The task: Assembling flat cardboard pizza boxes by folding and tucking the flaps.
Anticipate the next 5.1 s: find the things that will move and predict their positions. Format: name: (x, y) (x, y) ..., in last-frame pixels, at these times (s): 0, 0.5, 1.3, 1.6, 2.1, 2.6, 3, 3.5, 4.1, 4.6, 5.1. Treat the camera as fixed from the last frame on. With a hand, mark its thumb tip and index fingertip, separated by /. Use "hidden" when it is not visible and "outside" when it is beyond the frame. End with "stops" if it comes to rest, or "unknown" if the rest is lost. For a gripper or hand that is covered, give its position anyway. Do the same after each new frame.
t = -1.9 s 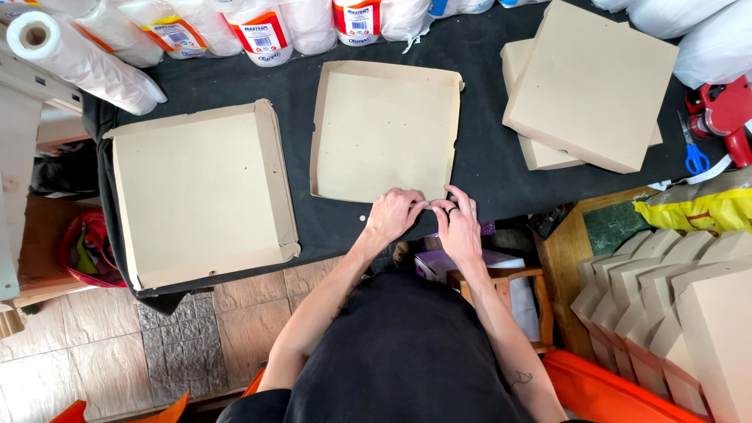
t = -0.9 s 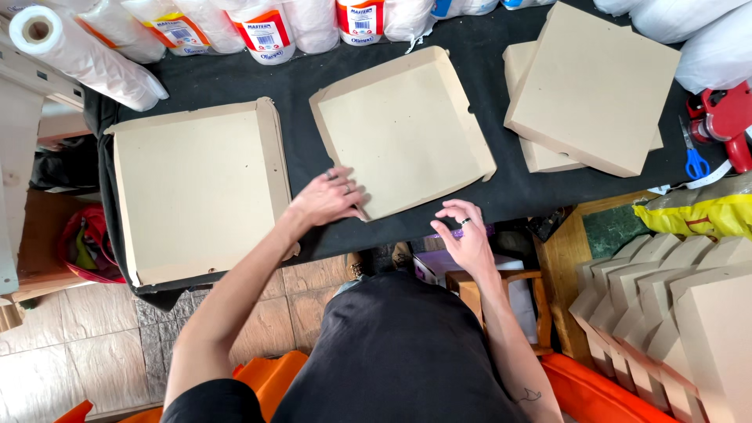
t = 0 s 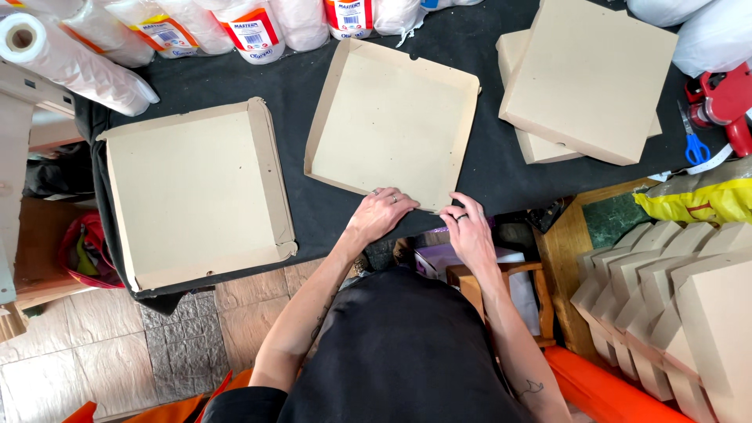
brown cardboard pizza box tray: (392, 125) (394, 143) (182, 199) (197, 196) (197, 187) (200, 196) (191, 201) (187, 194) (196, 194) stops
left hand: (413, 208)/(414, 207) (354, 208)/(351, 175) (211, 250)/(215, 251) (220, 246)/(225, 249) (226, 243)/(232, 244) (229, 244)/(236, 250) (215, 258)/(243, 274) (277, 237)/(253, 212) (292, 260)/(283, 248) (284, 251)/(246, 224) (176, 226)/(139, 220)
right hand: (443, 215)/(444, 212) (460, 215)/(468, 205) (369, 220)/(364, 207) (368, 222)/(363, 208) (367, 221)/(363, 206) (370, 222)/(365, 206) (371, 223)/(367, 205) (371, 229)/(367, 213) (290, 236)/(281, 207) (300, 231)/(288, 211) (536, 183)/(540, 177)

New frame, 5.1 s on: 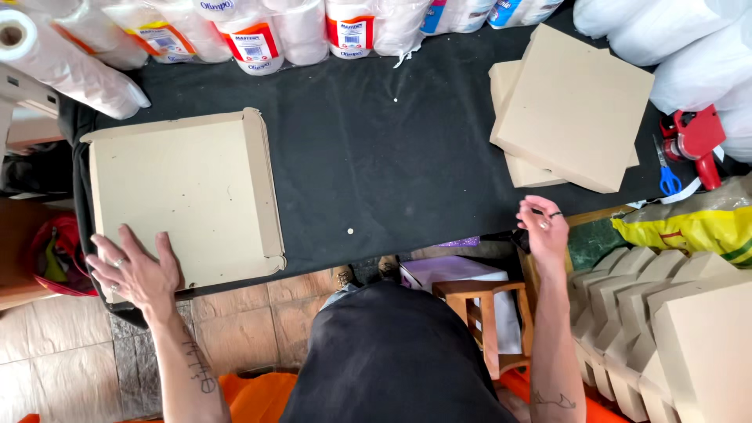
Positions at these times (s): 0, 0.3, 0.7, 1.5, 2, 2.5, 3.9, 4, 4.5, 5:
brown cardboard pizza box tray: (573, 107) (573, 107) (573, 107) (573, 107) (572, 106) (576, 115) (386, 156) stops
left hand: (159, 234)/(119, 227) (129, 256)/(100, 266) (120, 260)/(95, 275) (104, 267)/(105, 260) (450, 188)/(448, 171) (503, 116)/(487, 118) (297, 185)/(314, 161) (303, 183)/(313, 160) (419, 232)/(411, 225) (417, 222)/(407, 225)
right hand: (523, 205)/(526, 199) (506, 228)/(508, 220) (439, 230)/(439, 225) (492, 203)/(496, 202) (609, 177)/(622, 183) (577, 199)/(585, 187) (463, 185)/(461, 162) (444, 197)/(449, 169) (443, 238)/(441, 232) (443, 231)/(441, 229)

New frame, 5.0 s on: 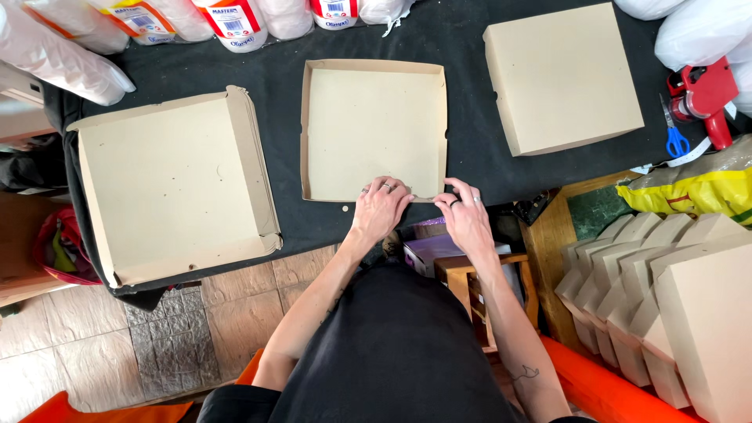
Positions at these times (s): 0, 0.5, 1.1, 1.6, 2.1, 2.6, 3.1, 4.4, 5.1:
brown cardboard pizza box tray: (375, 132) (375, 133) (384, 116) (388, 113) (398, 121) (379, 110) (373, 116) (379, 111) (379, 110)
left hand: (413, 196)/(403, 200) (295, 207)/(323, 177) (412, 198)/(402, 192) (414, 195)/(407, 196) (309, 181)/(327, 161) (400, 201)/(385, 191) (411, 196)/(402, 197) stops
right hand: (438, 203)/(438, 202) (450, 206)/(450, 203) (425, 207)/(424, 202) (432, 202)/(432, 200) (467, 201)/(466, 199) (410, 218)/(412, 208) (422, 203)/(423, 200) (424, 207)/(426, 200) (420, 201)/(421, 198)

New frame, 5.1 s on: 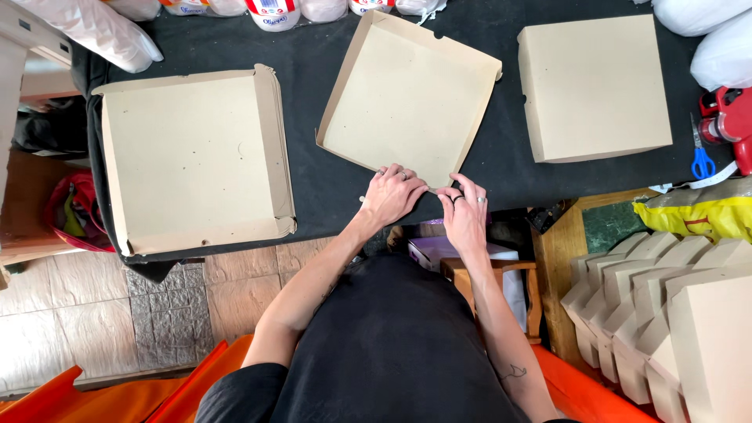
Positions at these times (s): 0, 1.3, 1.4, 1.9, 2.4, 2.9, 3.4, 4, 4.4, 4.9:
brown cardboard pizza box tray: (409, 101) (409, 107) (411, 112) (219, 111) (184, 164) (192, 164) (191, 168) (200, 168) (197, 171) (187, 167)
left hand: (427, 186)/(420, 188) (343, 167)/(352, 124) (338, 176)/(353, 132) (254, 218)/(270, 222) (215, 215)/(225, 219) (225, 217)/(234, 221) (226, 220)/(234, 222) (208, 233)/(226, 240) (153, 246)/(164, 254) (209, 232)/(194, 225)
right hand: (440, 197)/(440, 194) (462, 196)/(475, 170) (463, 200)/(467, 171) (374, 208)/(368, 187) (339, 221)/(334, 202) (318, 222)/(314, 205) (231, 139)/(262, 118) (258, 86)/(266, 64) (249, 90)/(258, 66) (273, 170)/(257, 157)

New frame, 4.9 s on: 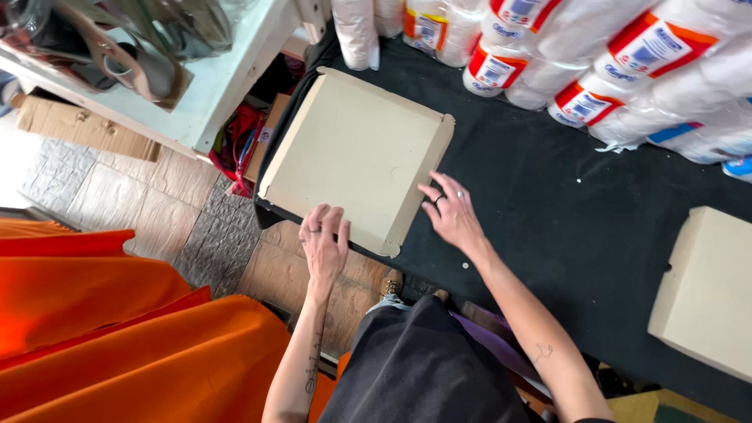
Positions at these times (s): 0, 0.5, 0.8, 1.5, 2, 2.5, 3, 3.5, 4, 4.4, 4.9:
brown cardboard pizza box tray: (709, 288) (709, 288) (735, 294) outside (604, 267) (540, 268) (547, 243) (531, 225) stops
left hand: (347, 221)/(339, 210) (480, 264)/(488, 263) (553, 338)/(556, 337) (540, 325)/(544, 327) (567, 264)/(563, 243) (496, 241)/(501, 227) (489, 211)/(508, 187) (479, 215)/(495, 189) (543, 307)/(526, 300) (543, 305)/(524, 300) (451, 252)/(463, 235)
right hand: (424, 204)/(419, 186) (659, 335)/(690, 351) (743, 367)/(724, 373) outside (584, 342)/(598, 335) (663, 342)/(643, 319) (648, 306)/(663, 285) (590, 305)/(610, 285) (571, 337)/(572, 331) (587, 343)/(586, 339) (607, 350)/(604, 341)

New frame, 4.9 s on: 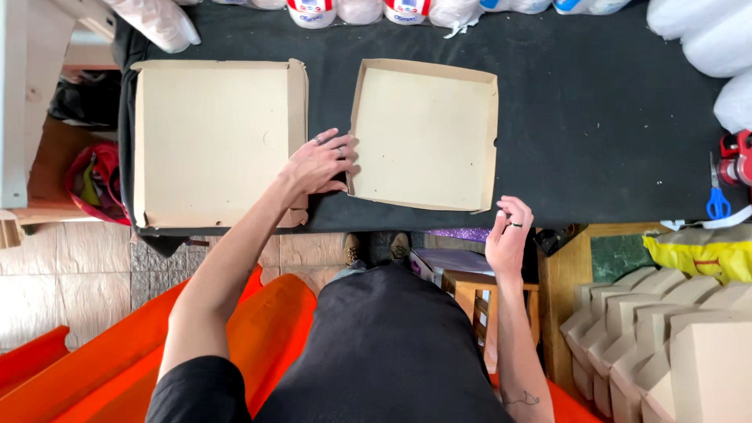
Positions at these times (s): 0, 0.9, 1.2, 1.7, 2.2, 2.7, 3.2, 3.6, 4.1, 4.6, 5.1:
brown cardboard pizza box tray: (423, 135) (407, 115) (407, 119) (415, 124) (424, 115) (419, 110) (422, 111) (427, 116) (425, 108) (407, 111) (407, 114)
left hand: (346, 191)/(348, 171) (435, 192)/(429, 195) (435, 196)/(431, 199) (367, 217)/(387, 180) (391, 209)/(382, 181) (449, 192)/(438, 195) (448, 192)/(439, 196) (338, 165)/(358, 155) (417, 208)/(407, 193) (436, 195)/(436, 193) (435, 198)/(435, 197)
right hand: (504, 213)/(499, 206) (449, 198)/(448, 196) (454, 203)/(453, 200) (482, 206)/(481, 203) (436, 212)/(439, 209) (460, 199)/(463, 197) (469, 203)/(473, 201) (482, 205)/(483, 204) (436, 211)/(441, 203) (447, 201)/(450, 198) (452, 204)/(453, 202)

